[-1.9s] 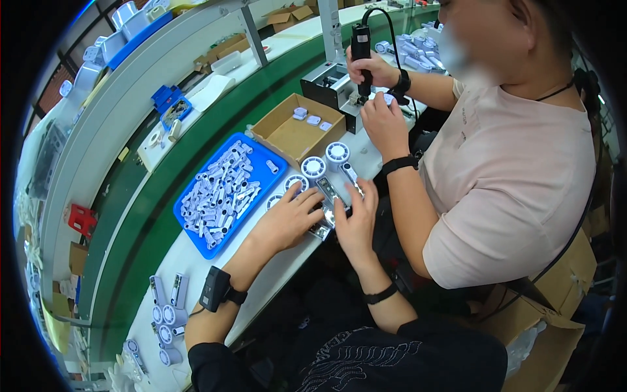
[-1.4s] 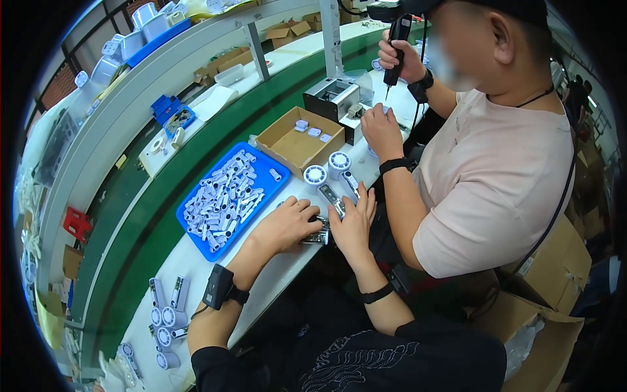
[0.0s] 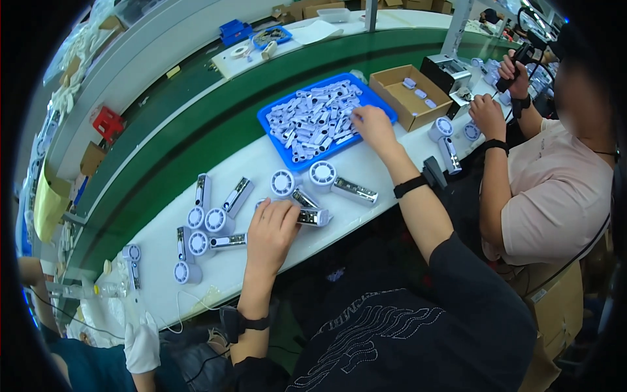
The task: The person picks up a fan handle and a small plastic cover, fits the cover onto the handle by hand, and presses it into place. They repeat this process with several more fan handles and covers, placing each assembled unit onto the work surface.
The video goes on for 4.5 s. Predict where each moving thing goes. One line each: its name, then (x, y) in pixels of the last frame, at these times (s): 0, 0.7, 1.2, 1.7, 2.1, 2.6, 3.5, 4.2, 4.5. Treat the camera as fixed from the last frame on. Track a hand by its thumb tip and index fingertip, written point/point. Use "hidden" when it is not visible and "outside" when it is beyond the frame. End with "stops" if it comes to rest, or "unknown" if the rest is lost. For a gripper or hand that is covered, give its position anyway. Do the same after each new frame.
lavender handheld fan body: (294, 215) (321, 211) (309, 230) (307, 231) (313, 228) (303, 233) stops
small lavender plastic cover: (355, 118) (347, 185) (330, 218) (322, 245) (313, 238) (308, 229) stops
left hand: (296, 228)/(298, 210) (320, 227)/(323, 206) (302, 243)/(294, 218) (310, 251)/(313, 234) (307, 242)/(307, 228) (304, 239)/(302, 225) (306, 242)/(307, 231) (307, 241)/(303, 227) (307, 239)/(301, 223)
right hand: (356, 123)/(353, 115) (353, 194)/(354, 183) (334, 229)/(332, 219) (325, 245)/(323, 238) (325, 241)/(323, 235) (322, 237)/(317, 228) (325, 236)/(317, 229) (322, 235)/(313, 227) (322, 235)/(311, 226)

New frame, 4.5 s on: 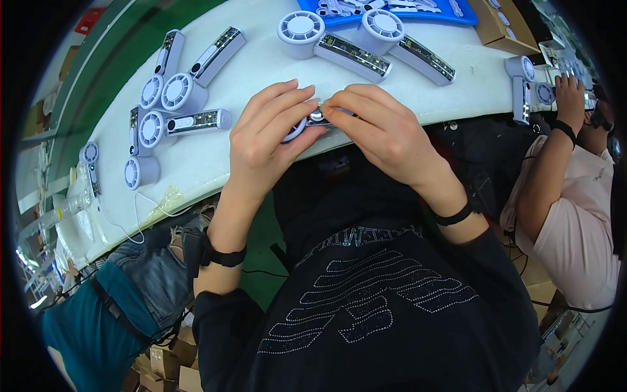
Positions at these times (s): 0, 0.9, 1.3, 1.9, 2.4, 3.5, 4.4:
lavender handheld fan body: (313, 120) (323, 119) (325, 119) (325, 111) (312, 116) (283, 118) (278, 118)
small lavender plastic cover: (320, 116) (330, 117) (332, 117) (330, 108) (316, 115) (287, 115) (285, 114)
left hand: (317, 127)/(314, 101) (316, 132)/(318, 108) (317, 131)/(319, 104) (315, 118)/(320, 97) (308, 128)/(312, 105) (275, 119)/(278, 108) (277, 121)/(279, 103)
right hand: (342, 127)/(331, 111) (348, 133)/(341, 106) (352, 132)/(347, 104) (340, 125)/(339, 101) (333, 127)/(328, 112) (300, 125)/(294, 110) (302, 124)/(294, 111)

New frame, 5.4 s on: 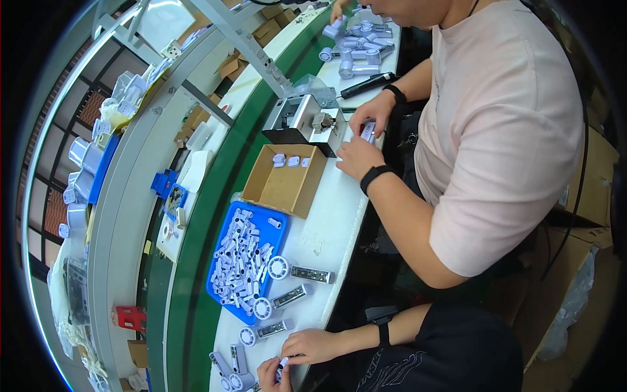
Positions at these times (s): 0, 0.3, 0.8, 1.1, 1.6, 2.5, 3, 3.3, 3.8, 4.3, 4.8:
lavender handheld fan with cover: (367, 131) (367, 131) (367, 131) (367, 131) (367, 131) (276, 256) (294, 237) (251, 258) outside outside outside
lavender handheld fan body: (282, 367) (295, 354) (287, 354) (284, 353) (288, 352) (287, 346) (286, 346) (286, 343) (285, 348) (283, 353) (282, 357)
small lavender plastic cover: (283, 363) (294, 352) (287, 352) (282, 350) (286, 354) (284, 347) (281, 348) hidden hidden hidden (282, 353)
left hand: (283, 367)/(278, 360) (295, 359)/(286, 354) (290, 354)/(281, 356) (285, 353)/(277, 352) (290, 358)/(279, 353) (283, 353)/(278, 349) (282, 353)/(274, 348) (286, 350)/(278, 347) (287, 356)/(269, 354) (286, 364)/(281, 356) (287, 363)/(277, 358)
right hand: (290, 364)/(285, 358) (299, 356)/(293, 352) (296, 348)/(288, 344) (291, 347)/(284, 342) (320, 353)/(305, 342) (291, 273)/(275, 260) (312, 249)/(304, 237) (263, 285)/(263, 261) outside outside (292, 343)/(284, 343)

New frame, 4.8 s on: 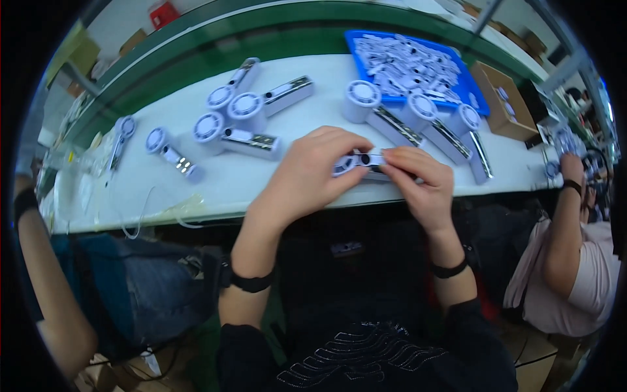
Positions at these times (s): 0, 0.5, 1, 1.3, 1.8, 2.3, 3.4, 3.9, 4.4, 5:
lavender handheld fan body: (361, 162) (360, 168) (367, 170) (368, 171) (365, 171) (362, 169) (372, 164) (380, 225) (365, 273) (336, 259)
left hand: (364, 174)/(366, 154) (359, 174)/(367, 153) (355, 177)/(368, 161) (355, 180)/(370, 164) (362, 179)/(365, 160) (364, 181)/(361, 156) (359, 176)/(372, 153) (372, 251)/(388, 231) (382, 333)/(397, 267) (354, 303)/(376, 255)
right hand: (387, 167)/(386, 155) (382, 174)/(383, 161) (382, 179)/(382, 164) (384, 182)/(383, 166) (386, 179)/(386, 162) (385, 176)/(384, 161) (385, 184)/(387, 156) (385, 283)/(385, 229) (353, 326)/(354, 283) (345, 313)/(360, 288)

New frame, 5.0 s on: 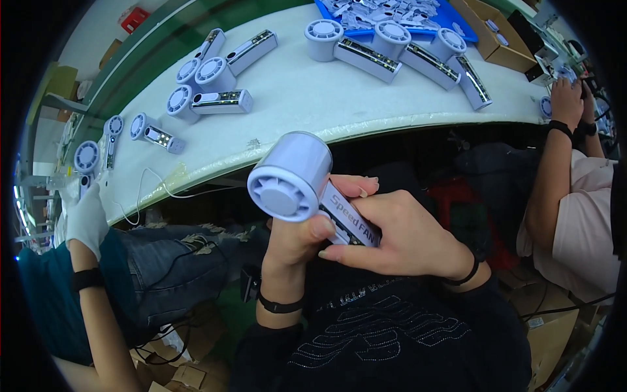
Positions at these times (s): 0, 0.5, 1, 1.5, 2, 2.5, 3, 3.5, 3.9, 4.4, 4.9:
lavender handheld fan body: (313, 196) (307, 238) (333, 205) (329, 217) (322, 200) (355, 212) (335, 196) (334, 205) (337, 207) (340, 205) (341, 198)
left hand: (331, 241)/(358, 187) (338, 256)/(372, 199) (363, 229)/(368, 203) (351, 241)/(365, 215) (338, 209)/(345, 185) (394, 287)/(396, 191) (364, 243)/(375, 191) (362, 235)/(361, 194) (351, 232)/(343, 187) (357, 232)/(354, 201) (353, 222)/(352, 192)
right hand: (333, 259)/(350, 229) (338, 275)/(337, 234) (340, 260)/(350, 232) (340, 266)/(346, 237) (330, 240)/(342, 232) (356, 261)/(363, 221) (348, 244)/(357, 228) (341, 243)/(346, 220) (340, 242)/(346, 221) (344, 245)/(337, 211) (342, 242)/(339, 211)

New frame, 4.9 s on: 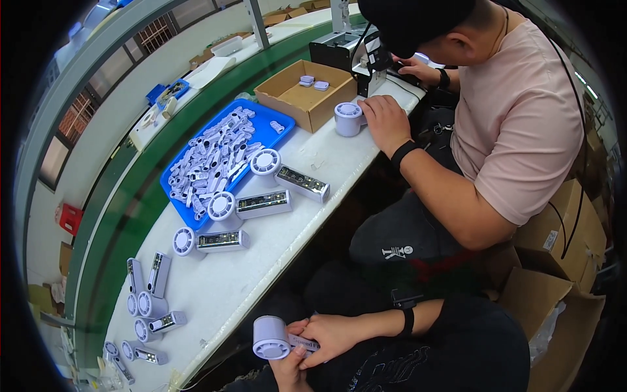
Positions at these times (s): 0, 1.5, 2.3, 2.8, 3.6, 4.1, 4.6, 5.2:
lavender handheld fan body: (210, 241) (210, 241) (210, 241) (210, 241) (222, 297) (222, 302) (224, 305) (221, 308)
lavender handheld fan body: (282, 340) (185, 349) (108, 311) (113, 313) (122, 314) stops
small lavender plastic cover: hidden hidden hidden (196, 146) (219, 280) (224, 294) (225, 296) (224, 299)
left hand: (302, 349)/(292, 325) (198, 346)/(187, 337) (115, 312)/(112, 318) (123, 274)/(105, 266) (228, 309)/(205, 287) (227, 305)/(213, 290) (226, 305)/(215, 297) (226, 308)/(218, 300)
right hand: (304, 366)/(292, 345) (245, 311)/(234, 285) (204, 155)/(196, 147) (201, 156)/(198, 148) (235, 281)/(221, 275) (238, 291)/(227, 287) (238, 293)/(228, 288) (236, 299)/(227, 293)

